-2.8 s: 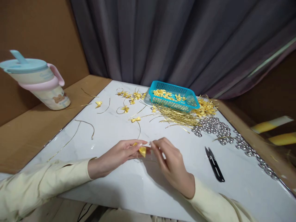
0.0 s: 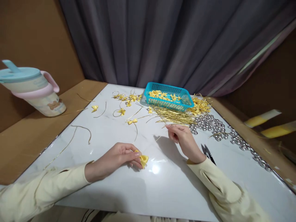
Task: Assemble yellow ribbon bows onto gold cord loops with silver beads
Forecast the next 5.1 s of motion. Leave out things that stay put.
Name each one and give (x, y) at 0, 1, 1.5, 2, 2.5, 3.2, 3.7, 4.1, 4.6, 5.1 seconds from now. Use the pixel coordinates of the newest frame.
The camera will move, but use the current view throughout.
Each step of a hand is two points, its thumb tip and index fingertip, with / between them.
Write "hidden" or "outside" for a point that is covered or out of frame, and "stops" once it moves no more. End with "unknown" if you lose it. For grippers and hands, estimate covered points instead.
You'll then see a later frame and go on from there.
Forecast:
yellow ribbon bow: (143, 160) (159, 168) (215, 156) (211, 157) (209, 155) (250, 210) (253, 202) (253, 201) (217, 167) (215, 137)
silver bead: hidden hidden hidden hidden (203, 137) (212, 160) (206, 160) (205, 160) (201, 142) hidden
needle with thin gold thread: (160, 137) (168, 154) hidden hidden hidden hidden hidden hidden hidden hidden
left hand: (141, 152)/(140, 158) (158, 162)/(158, 170) (203, 155)/(208, 157) (204, 156)/(206, 159) (206, 155)/(206, 157) (245, 204)/(247, 215) (243, 192)/(250, 203) (242, 192)/(247, 201) (212, 163)/(215, 170) (214, 133)/(217, 138)
right hand: (166, 124)/(176, 138) (178, 155)/(172, 154) (210, 137)/(215, 140) (204, 135)/(208, 136) (205, 138)/(203, 138) (218, 158)/(207, 157) (210, 158)/(202, 158) (208, 158)/(203, 159) (208, 146)/(205, 146) (224, 132)/(223, 132)

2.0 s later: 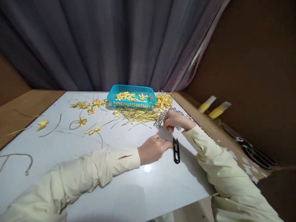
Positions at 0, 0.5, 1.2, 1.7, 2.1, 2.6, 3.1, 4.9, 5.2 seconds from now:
yellow ribbon bow: (172, 146) (170, 145) (180, 191) (180, 183) (180, 182) (166, 157) (174, 127) hidden hidden
silver bead: hidden (163, 130) (158, 152) (154, 154) (154, 154) (156, 136) hidden hidden hidden
left hand: (166, 147)/(168, 149) (167, 146)/(168, 148) (175, 187)/(180, 195) (172, 177)/(179, 184) (172, 177)/(178, 183) (161, 155)/(166, 160) (173, 124)/(175, 128) unknown
right hand: (165, 127)/(167, 128) (163, 131)/(163, 131) (159, 150)/(157, 150) (156, 151)/(154, 152) (154, 152)/(154, 153) (160, 138)/(160, 139) (179, 122)/(179, 121) (171, 121)/(169, 123) (174, 121)/(171, 123)

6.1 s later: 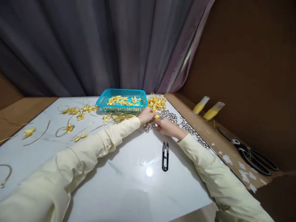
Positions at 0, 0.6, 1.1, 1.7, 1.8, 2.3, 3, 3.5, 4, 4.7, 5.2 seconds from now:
yellow ribbon bow: (157, 117) (150, 116) (112, 143) (106, 155) (106, 156) (106, 150) (108, 161) (108, 163) (107, 158) (108, 161) (108, 161)
silver bead: hidden hidden hidden hidden hidden (106, 150) (105, 166) hidden hidden (103, 165) (106, 164)
needle with thin gold thread: hidden hidden hidden (113, 144) (113, 144) (109, 148) (109, 147) (112, 147) (113, 151) (110, 153) (113, 150)
left hand: (159, 113)/(157, 112) (149, 113)/(148, 118) (111, 141)/(114, 146) (103, 153)/(108, 156) (103, 154)/(109, 158) (102, 151)/(111, 147) (105, 158)/(111, 163) (106, 168)/(111, 165) (105, 162)/(111, 160) (105, 155)/(111, 163) (106, 155)/(111, 164)
right hand: (158, 128)/(154, 127) (165, 122)/(167, 122) (140, 115)/(143, 113) (123, 126)/(129, 124) (123, 128)/(130, 126) (104, 143)/(108, 143) (111, 129)/(112, 132) (115, 128)/(117, 127) (113, 146)/(117, 147) (108, 153)/(115, 155) (119, 134)/(120, 132)

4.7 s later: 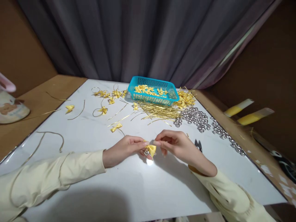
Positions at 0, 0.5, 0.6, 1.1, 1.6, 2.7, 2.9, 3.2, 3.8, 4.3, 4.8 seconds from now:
yellow ribbon bow: (151, 149) (150, 150) (150, 149) (150, 147) (146, 140) (147, 139) (148, 140) (149, 140) (149, 143) (148, 143) (146, 141)
silver bead: (146, 152) (148, 151) (148, 151) (147, 149) hidden (143, 142) (144, 142) (145, 143) (145, 145) stops
needle with thin gold thread: (153, 142) (159, 140) (159, 140) (161, 136) hidden hidden hidden (152, 131) (154, 131) (155, 141) (150, 150)
left hand: (149, 143)/(152, 151) (150, 143)/(151, 152) (149, 143)/(151, 152) (148, 141)/(149, 149) (146, 136)/(148, 141) (147, 134)/(146, 141) (145, 133)/(149, 139) (146, 136)/(149, 140) (148, 138)/(150, 145) (147, 139)/(147, 147) (145, 137)/(146, 144)
right hand: (154, 142)/(157, 145) (169, 126)/(168, 124) (170, 126)/(168, 124) (176, 128)/(173, 128) (143, 153)/(147, 150) (152, 140)/(148, 137) (154, 131)/(150, 129) (158, 118)/(154, 117) (158, 118)/(156, 107) (160, 137)/(158, 140) (149, 147)/(152, 156)

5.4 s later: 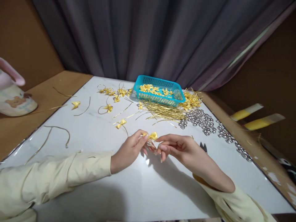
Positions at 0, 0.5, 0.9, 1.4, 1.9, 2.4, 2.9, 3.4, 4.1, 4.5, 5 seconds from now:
left hand: (152, 135)/(151, 140) (151, 136)/(150, 141) (151, 136)/(150, 140) (152, 136)/(151, 141) (153, 135)/(151, 142) (152, 134)/(151, 140) (151, 135)/(151, 140) (149, 137)/(149, 143) (146, 139)/(150, 140) stops
right hand: (158, 145)/(155, 146) (155, 146)/(155, 156) (155, 147)/(156, 158) (154, 146)/(154, 158) (154, 147)/(155, 160) (156, 148)/(155, 159) (155, 148)/(154, 160) (154, 147)/(155, 161) (151, 146)/(150, 153) (153, 147)/(151, 149) (158, 144)/(156, 146)

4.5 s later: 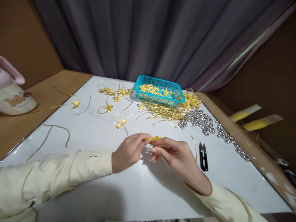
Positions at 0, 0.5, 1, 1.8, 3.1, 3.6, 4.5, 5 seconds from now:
yellow ribbon bow: (153, 139) (153, 136) (154, 135) (154, 135) (158, 145) (159, 149) (163, 163) (158, 142)
silver bead: hidden hidden hidden hidden hidden hidden (160, 167) (157, 146)
needle with thin gold thread: hidden hidden hidden hidden hidden hidden (166, 140) (167, 131)
left hand: (147, 140)/(152, 142) (147, 138)/(150, 140) (147, 138)/(153, 138) (149, 136)/(151, 140) (152, 144)/(154, 148) (149, 150)/(155, 153) (152, 161)/(160, 165) (154, 143)/(154, 148)
right hand: (153, 147)/(151, 149) (158, 144)/(156, 145) (164, 128)/(162, 131) (163, 125)/(161, 135) (152, 137)/(154, 151) (152, 141)/(157, 151) (167, 122)/(179, 135) (183, 123)/(176, 126)

